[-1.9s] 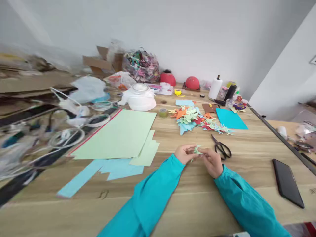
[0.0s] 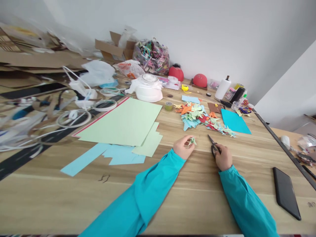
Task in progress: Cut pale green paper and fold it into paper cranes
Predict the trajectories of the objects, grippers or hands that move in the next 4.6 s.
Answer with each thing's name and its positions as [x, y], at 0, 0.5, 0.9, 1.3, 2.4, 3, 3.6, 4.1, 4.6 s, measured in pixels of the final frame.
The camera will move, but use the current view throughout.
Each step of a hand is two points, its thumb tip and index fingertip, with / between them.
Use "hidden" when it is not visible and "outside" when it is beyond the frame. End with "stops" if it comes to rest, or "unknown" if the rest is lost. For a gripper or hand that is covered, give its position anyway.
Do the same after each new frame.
black scissors: [214, 146] [213, 148] [211, 151] [214, 153] [203, 163] stops
right hand: [216, 149]/[215, 145] [216, 149]/[208, 142] [212, 148]/[204, 145] [222, 145]/[202, 145] [199, 157]/[190, 159] [198, 157]/[198, 167] [197, 158]/[199, 169] stops

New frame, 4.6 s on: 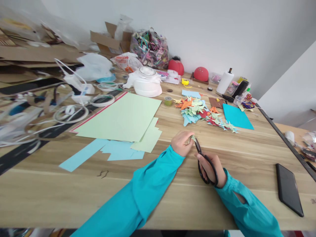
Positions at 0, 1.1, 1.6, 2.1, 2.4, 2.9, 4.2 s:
black scissors: [203, 161] [204, 161] [204, 161] [204, 161] [203, 161] [204, 161] [210, 158]
right hand: [196, 154]/[201, 167] [197, 153]/[201, 167] [198, 154]/[201, 168] [198, 153]/[200, 168] [198, 154]/[201, 168] [198, 153]/[201, 168] [212, 151]/[197, 153]

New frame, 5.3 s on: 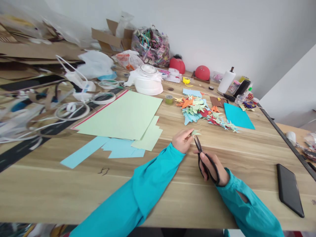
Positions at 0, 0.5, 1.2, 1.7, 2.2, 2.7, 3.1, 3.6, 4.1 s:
pale green paper crane: [196, 133] [196, 134] [205, 143] [205, 144] [196, 132] [198, 132] stops
black scissors: [203, 159] [205, 158] [214, 153] [215, 153] [210, 154] [208, 157] stops
left hand: [193, 135]/[195, 130] [193, 137]/[195, 136] [202, 147]/[205, 146] [202, 148]/[206, 147] [198, 137]/[196, 133] [198, 138]/[197, 133] [197, 138]/[198, 134] [197, 138]/[199, 136] [195, 138]/[199, 137]
right hand: [200, 153]/[192, 154] [198, 155]/[195, 152] [207, 150]/[211, 140] [207, 150]/[211, 141] [206, 150]/[200, 146] [202, 152]/[197, 156] [202, 152]/[201, 162] [202, 153]/[202, 163] [199, 153]/[204, 165]

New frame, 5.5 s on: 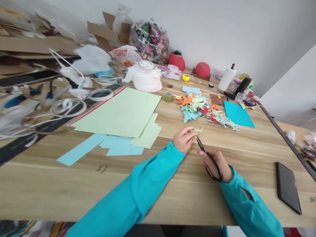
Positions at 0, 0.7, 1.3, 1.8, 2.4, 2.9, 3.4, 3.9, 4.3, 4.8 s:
pale green paper crane: [198, 130] [198, 131] [198, 131] [195, 129] [195, 133] [198, 139] [202, 141] [200, 145] [199, 145] [198, 143]
black scissors: [207, 157] [207, 157] [207, 158] [211, 154] [218, 141] [223, 144] stops
left hand: [194, 135]/[198, 134] [194, 135]/[199, 134] [194, 135]/[199, 135] [193, 134]/[196, 131] [197, 133]/[195, 131] [204, 143]/[198, 139] [205, 146]/[200, 145] [204, 149]/[204, 144] [207, 150]/[202, 144] [207, 149]/[200, 143]
right hand: [198, 153]/[205, 164] [199, 152]/[206, 165] [199, 152]/[203, 164] [203, 148]/[204, 152] [218, 144]/[219, 141] [208, 144]/[206, 141] [207, 146]/[205, 146] [205, 147]/[204, 149] stops

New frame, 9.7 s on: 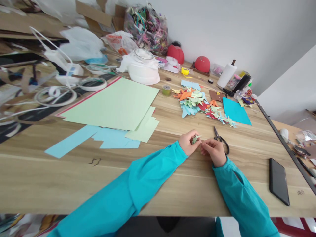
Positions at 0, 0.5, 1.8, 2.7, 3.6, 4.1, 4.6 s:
right hand: [200, 143]/[202, 147] [199, 144]/[202, 147] [203, 142]/[202, 145] [203, 141]/[203, 144] [202, 146]/[197, 142] [205, 138]/[202, 145] [203, 140]/[203, 146]

